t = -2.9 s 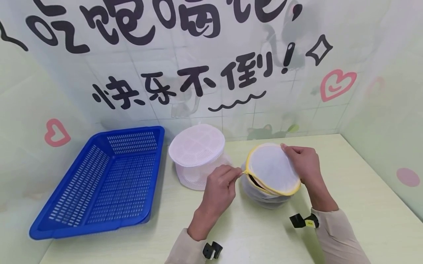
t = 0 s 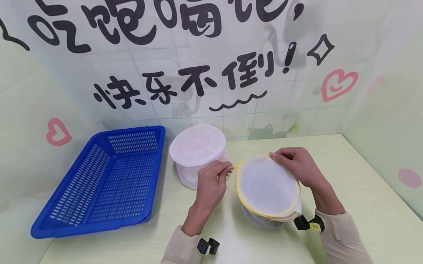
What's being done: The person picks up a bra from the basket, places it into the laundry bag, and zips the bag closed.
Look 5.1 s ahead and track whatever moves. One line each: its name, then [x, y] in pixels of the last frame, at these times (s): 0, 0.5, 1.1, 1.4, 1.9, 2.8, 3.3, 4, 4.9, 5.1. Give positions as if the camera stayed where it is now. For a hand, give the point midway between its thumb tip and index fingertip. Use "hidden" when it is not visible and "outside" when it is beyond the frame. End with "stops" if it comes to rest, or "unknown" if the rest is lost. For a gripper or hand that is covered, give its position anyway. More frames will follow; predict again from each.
white mesh laundry bag with yellow zipper rim: [268, 191] [269, 189] [270, 186] [270, 183] [270, 180] [271, 177] [264, 185] [263, 198] stops
right hand: [264, 159] [267, 156] [269, 153] [272, 151] [276, 148] [280, 147] [273, 156] [260, 166] [263, 161] [263, 161]

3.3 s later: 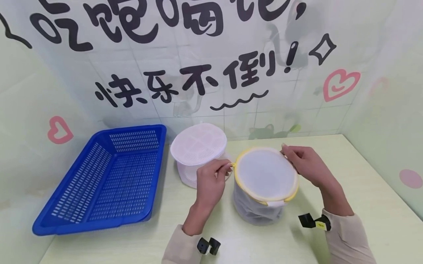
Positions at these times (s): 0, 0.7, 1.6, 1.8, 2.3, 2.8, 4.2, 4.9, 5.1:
white mesh laundry bag with yellow zipper rim: [264, 184] [263, 197] [266, 196] [266, 196] [267, 194] [269, 189] [272, 185] stops
right hand: [274, 156] [261, 165] [264, 160] [264, 160] [268, 158] [272, 155] [277, 151] stops

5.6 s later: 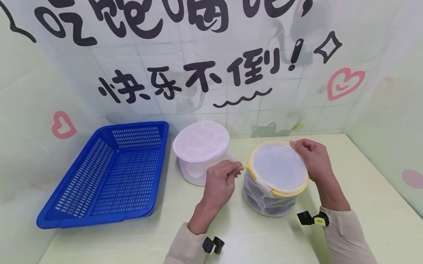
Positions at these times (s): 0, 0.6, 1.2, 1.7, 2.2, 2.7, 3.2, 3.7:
left hand: [235, 167] [234, 167] [235, 168] [236, 168] [239, 170] [242, 173] [244, 176] [241, 172]

